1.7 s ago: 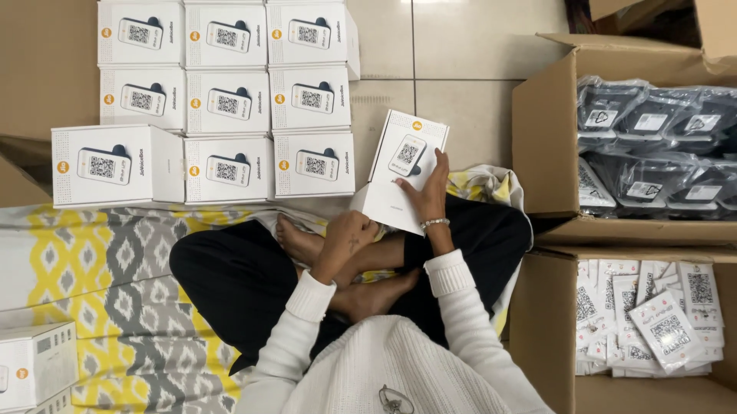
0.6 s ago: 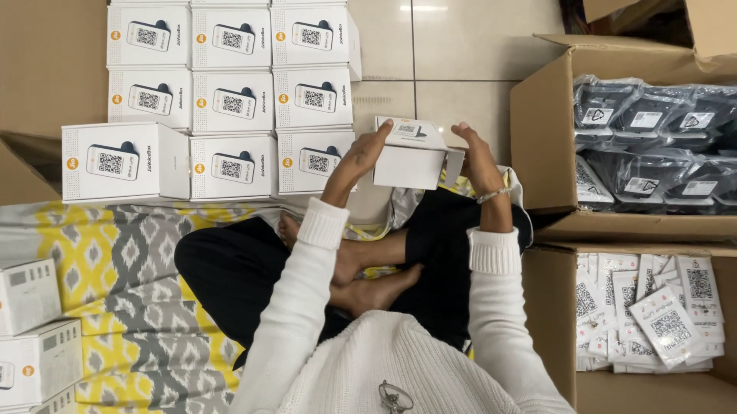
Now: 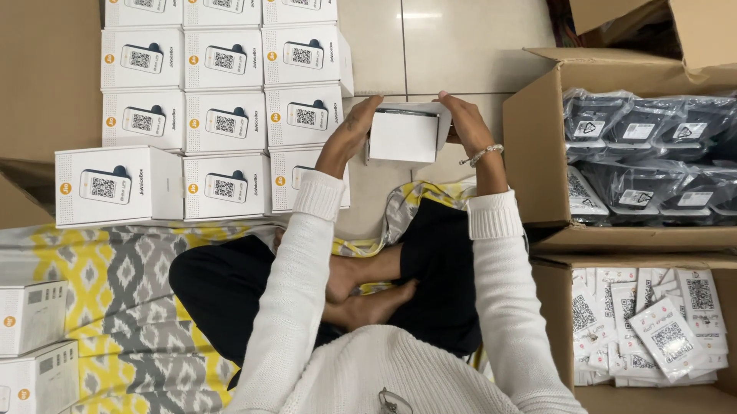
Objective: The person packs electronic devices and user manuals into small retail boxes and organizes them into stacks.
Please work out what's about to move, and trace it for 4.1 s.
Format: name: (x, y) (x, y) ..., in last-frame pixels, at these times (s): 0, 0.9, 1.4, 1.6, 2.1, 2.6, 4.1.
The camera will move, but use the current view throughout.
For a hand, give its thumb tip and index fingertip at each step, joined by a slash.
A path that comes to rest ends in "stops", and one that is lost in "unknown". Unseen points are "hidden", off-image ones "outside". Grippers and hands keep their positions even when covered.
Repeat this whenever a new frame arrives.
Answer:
white retail box: (405, 133) (404, 129) (405, 137) (404, 145) (403, 184) (420, 208) (98, 119)
left hand: (379, 96)/(374, 101) (378, 83)/(373, 96) (384, 134)/(374, 114) (385, 150)/(367, 122) (399, 209)/(368, 164) (418, 230)/(407, 222) (106, 205)/(72, 213)
right hand: (444, 92)/(432, 104) (437, 109)/(434, 106) (426, 137)/(428, 126) (420, 145)/(428, 129) (428, 213)/(429, 187) (443, 240)/(470, 210) (141, 112)/(165, 78)

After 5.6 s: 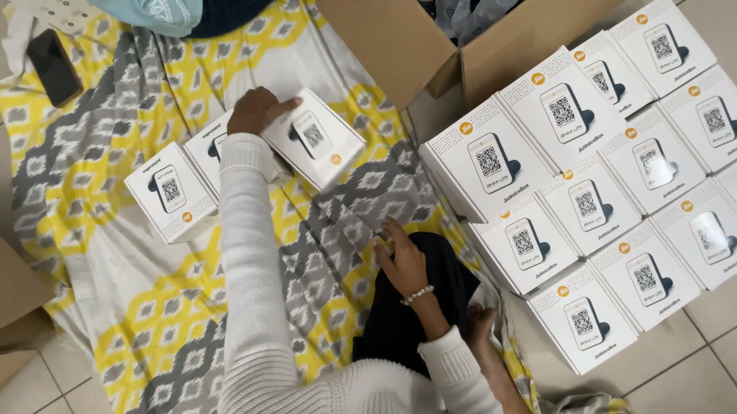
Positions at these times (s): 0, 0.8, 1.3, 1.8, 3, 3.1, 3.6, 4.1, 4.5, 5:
white retail box: (313, 138) (390, 212) (608, 344) (601, 389) (577, 363) (576, 360) (590, 366) (593, 374) (593, 381) (587, 375)
left hand: (300, 110)/(265, 118) (354, 183)/(333, 153) (569, 348)/(556, 339) (570, 380)/(557, 365) (554, 391)/(549, 377) (549, 390)/(548, 374) (541, 390)/(543, 377) outside/(568, 402) outside/(582, 410) outside/(576, 404)
right hand: (371, 246)/(384, 217) (432, 255)/(446, 216) outside outside outside outside (609, 413)/(629, 403) outside outside outside

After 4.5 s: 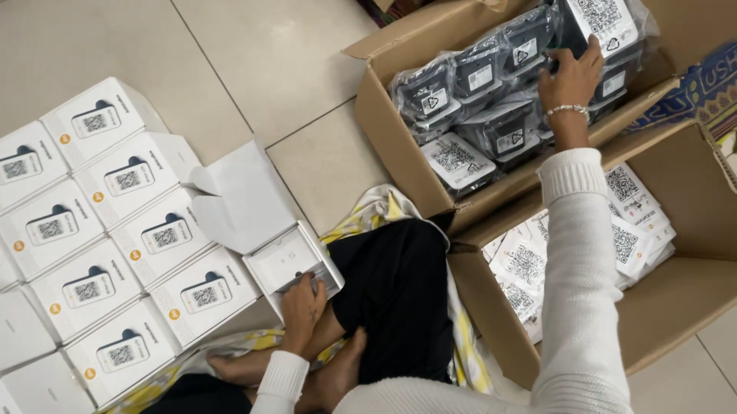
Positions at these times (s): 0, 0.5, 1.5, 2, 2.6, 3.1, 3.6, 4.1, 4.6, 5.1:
plastic-wrapped black device with QR code: (601, 23) (599, 26) (587, 20) (347, 175) (273, 326) (270, 333) (280, 322) (281, 325) (295, 269) (292, 271)
left hand: (319, 279)/(312, 276) (314, 284)/(309, 278) (320, 286)/(314, 279) (305, 288)/(291, 266) (255, 312)/(268, 304) (249, 333)/(249, 312) (261, 319)/(256, 312) (263, 345)/(247, 327) (268, 266)/(264, 278) (281, 275)/(260, 262)
right hand: (549, 70)/(553, 59) (553, 65)/(572, 41) (570, 52)/(607, 48) (379, 189)/(392, 156) (288, 360)/(282, 351) (304, 313)/(304, 306) (318, 302)/(303, 307) (301, 321)/(293, 300) (293, 245)/(304, 236) (290, 254)/(291, 240)

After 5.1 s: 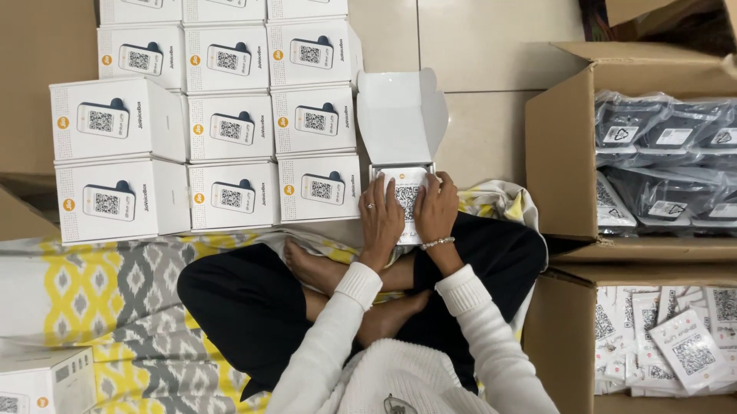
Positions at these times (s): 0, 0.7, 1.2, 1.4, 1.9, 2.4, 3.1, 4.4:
white QR code manual packet: (691, 351) (691, 351) (705, 346) (711, 359) (692, 363) (517, 246) (400, 208) (403, 200)
left hand: (397, 201)/(389, 180) (417, 211)/(423, 195) (509, 300)/(533, 291) (512, 300)/(534, 289) (515, 301)/(536, 289) (484, 244)/(513, 242) (393, 212)/(375, 225) (378, 179)/(374, 169)
right hand: (422, 187)/(431, 175) (448, 214)/(456, 202) (657, 332)/(667, 329) (658, 330)/(684, 337) (676, 331)/(678, 339) (543, 279)/(547, 268) (414, 227)/(418, 212) (382, 203)/(390, 175)

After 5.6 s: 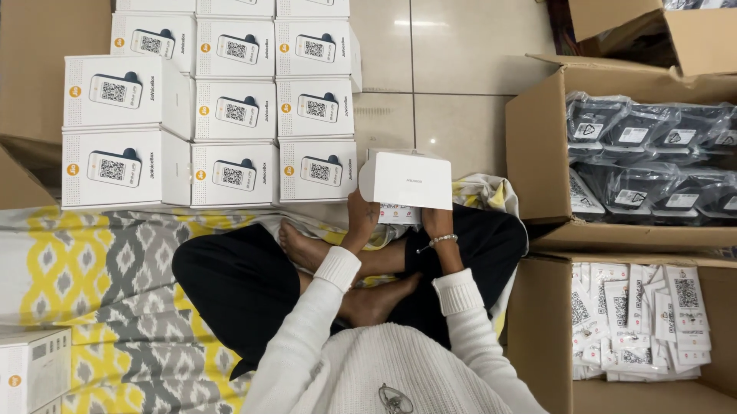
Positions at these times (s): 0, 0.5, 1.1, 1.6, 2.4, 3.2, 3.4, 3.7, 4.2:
white retail box: (405, 184) (404, 188) (406, 158) (403, 155) (398, 168) (393, 174) (393, 167) (399, 151) (398, 115)
white QR code manual packet: (397, 213) (398, 201) (398, 187) (398, 187) hidden hidden hidden hidden hidden
left hand: (377, 193)/(377, 189) (382, 207)/(380, 193) (382, 189)/(366, 170) (379, 190)/(368, 176) (365, 238)/(366, 236) (369, 192)/(361, 187) (374, 180)/(370, 181) (378, 130)/(365, 156) (379, 70)/(370, 100)
right hand: (429, 200)/(427, 193) (422, 209)/(422, 204) (435, 178)/(431, 171) (434, 103)/(421, 104) (392, 179)/(400, 164) (432, 195)/(428, 181) (437, 179)/(431, 167) (439, 133)/(432, 147) (435, 70)/(441, 109)

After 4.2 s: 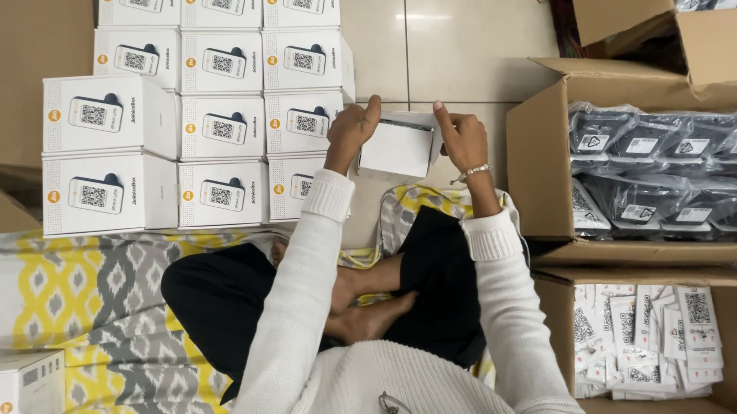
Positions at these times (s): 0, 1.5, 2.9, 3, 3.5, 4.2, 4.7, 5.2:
white retail box: (397, 145) (416, 216) (102, 48) (107, 48) (96, 64) stops
white retail box: (30, 384) (30, 384) (30, 384) (30, 384) (30, 384) (20, 385) (136, 338) (147, 343)
left hand: (378, 96)/(368, 125) (419, 281)/(407, 231) (156, 162)/(117, 146) (157, 162)/(117, 145) (166, 160)/(143, 153) (45, 362)/outside (94, 354)/(116, 345) (127, 371)/(108, 356)
right hand: (436, 101)/(443, 139) (452, 225)/(462, 226) (143, 39)/(177, 33) (151, 39)/(173, 36) (186, 195)/(193, 169) (223, 332)/(223, 324) (186, 332)/(200, 309) (191, 322)/(193, 297)

